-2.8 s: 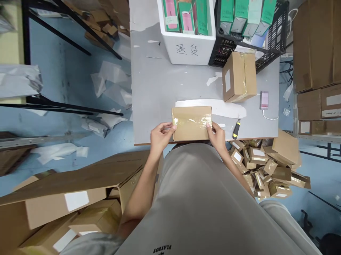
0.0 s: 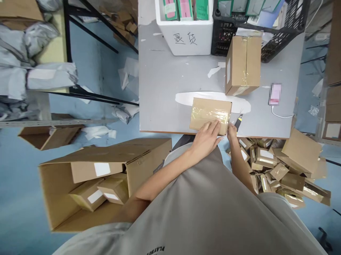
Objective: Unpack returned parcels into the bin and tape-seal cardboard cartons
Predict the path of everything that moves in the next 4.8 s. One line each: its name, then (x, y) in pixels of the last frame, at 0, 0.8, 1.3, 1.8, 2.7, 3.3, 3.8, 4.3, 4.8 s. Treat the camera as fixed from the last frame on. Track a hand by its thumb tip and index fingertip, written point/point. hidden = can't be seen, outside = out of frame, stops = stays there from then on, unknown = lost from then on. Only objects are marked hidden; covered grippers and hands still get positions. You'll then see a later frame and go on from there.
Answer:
small taped cardboard parcel: (210, 116) (177, 119) (166, 119) (176, 120) (183, 113) (183, 113) (180, 116) (170, 117) (166, 117)
larger taped cardboard box with white label: (243, 65) (243, 65) (243, 65) (243, 65) (235, 72) (215, 59) (217, 56) stops
black and yellow utility knife: (238, 123) (238, 123) (238, 123) (238, 123) (238, 123) (238, 123) (236, 122) (212, 116) (163, 119)
left hand: (222, 137)/(223, 122) (174, 117)/(175, 115) (170, 116)/(173, 116) (173, 116)/(174, 114) (228, 90)/(227, 82) (194, 82)/(190, 74) (171, 111)/(161, 103) (168, 122)/(171, 108) (166, 125)/(172, 110)

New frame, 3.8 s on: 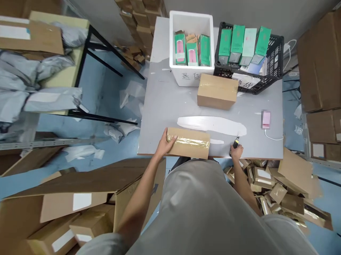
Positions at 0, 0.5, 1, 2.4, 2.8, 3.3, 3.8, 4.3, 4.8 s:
small taped cardboard parcel: (188, 142) (179, 145) (175, 144) (182, 144) (182, 143) (175, 144) (198, 143) (187, 144) (185, 146)
black and yellow utility knife: (235, 144) (215, 142) (168, 146) (212, 147) (226, 141) (205, 142) (217, 133) (198, 143) (176, 154)
left hand: (177, 136)/(166, 127) (174, 146)/(176, 132) (171, 149)/(177, 135) (172, 147)/(175, 134) (166, 145)/(168, 134) (153, 141)/(154, 133) (188, 141)/(189, 135) (185, 136)/(185, 134) (185, 137)/(185, 135)
right hand: (232, 145)/(237, 144) (219, 138)/(219, 140) (181, 148)/(181, 143) (222, 151)/(215, 147) (221, 144)/(225, 147) (198, 142)/(202, 145) (216, 135)/(219, 136) unknown

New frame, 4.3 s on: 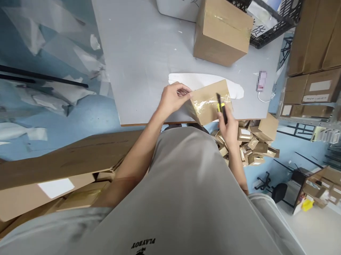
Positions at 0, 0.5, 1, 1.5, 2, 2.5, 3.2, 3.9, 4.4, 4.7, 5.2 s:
small taped cardboard parcel: (210, 102) (209, 104) (209, 105) (211, 106) (211, 104) (208, 100) (207, 98) (206, 98) stops
black and yellow utility knife: (217, 102) (200, 113) (198, 117) (202, 123) (202, 127) (235, 107) (227, 106) stops
left hand: (193, 96)/(192, 93) (194, 97)/(192, 95) (192, 98)/(192, 97) (191, 100)/(193, 99) (192, 96)/(191, 98) (191, 85)/(189, 85) (224, 105)/(226, 97) (223, 104)/(226, 97) (222, 104)/(226, 97) stops

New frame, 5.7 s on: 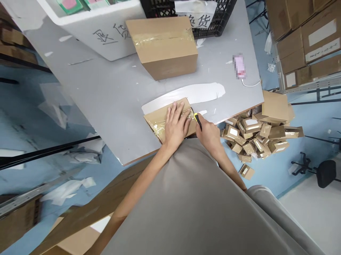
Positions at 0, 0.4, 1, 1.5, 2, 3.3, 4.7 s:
small taped cardboard parcel: (169, 120) (170, 121) (173, 121) (172, 121) (171, 121) (156, 128) (171, 121)
black and yellow utility knife: (197, 117) (196, 116) (203, 128) (196, 119) (196, 118) hidden (162, 127)
left hand: (189, 119)/(191, 110) (190, 118)/(191, 110) (189, 119)/(191, 110) (189, 119)/(190, 110) (189, 119)/(190, 111) (159, 136)/(148, 121) (160, 134)/(156, 120)
right hand: (199, 124)/(197, 114) (198, 124)/(198, 114) (205, 134)/(203, 123) (199, 125)/(197, 113) (199, 126)/(197, 115) unknown

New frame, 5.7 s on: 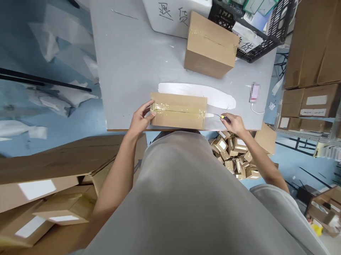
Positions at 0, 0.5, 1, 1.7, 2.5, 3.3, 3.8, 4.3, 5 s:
small taped cardboard parcel: (178, 111) (177, 112) (193, 112) (189, 114) (189, 115) (193, 113) (192, 114) (191, 110) (190, 111)
black and yellow utility knife: (224, 118) (224, 117) (178, 117) hidden (31, 140) (151, 137) (237, 133) (244, 120) (238, 127)
left hand: (157, 113)/(154, 101) (149, 112)/(144, 98) (172, 105)/(172, 96) (180, 102)/(179, 97) (179, 103)/(180, 100) (177, 98)/(177, 96) (198, 112)/(196, 98) (208, 117)/(210, 111) (207, 115)/(210, 111)
right hand: (220, 118)/(220, 116) (204, 112)/(205, 116) (208, 110)/(212, 116) (176, 122)/(178, 112) (172, 136)/(178, 128) (176, 141)/(175, 129) (218, 125)/(218, 118) (214, 123)/(213, 113) (216, 133)/(217, 123)

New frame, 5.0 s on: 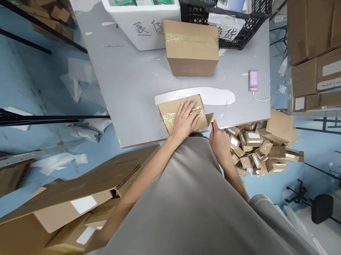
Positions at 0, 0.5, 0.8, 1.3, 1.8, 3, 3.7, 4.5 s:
black and yellow utility knife: (213, 123) (221, 116) (196, 129) (196, 129) (196, 129) (196, 129) (196, 129) hidden
left hand: (200, 116)/(203, 110) (195, 114)/(198, 109) (165, 115)/(154, 103) (165, 117)/(160, 105) (153, 112)/(162, 110) (153, 114)/(152, 111) (162, 124)/(156, 110) (169, 138)/(161, 126)
right hand: (214, 131)/(214, 121) (224, 113)/(228, 110) (216, 106)/(215, 99) (205, 106)/(197, 93) (197, 109)/(200, 98) (205, 106)/(203, 107) (190, 114)/(192, 100) (207, 109)/(213, 94)

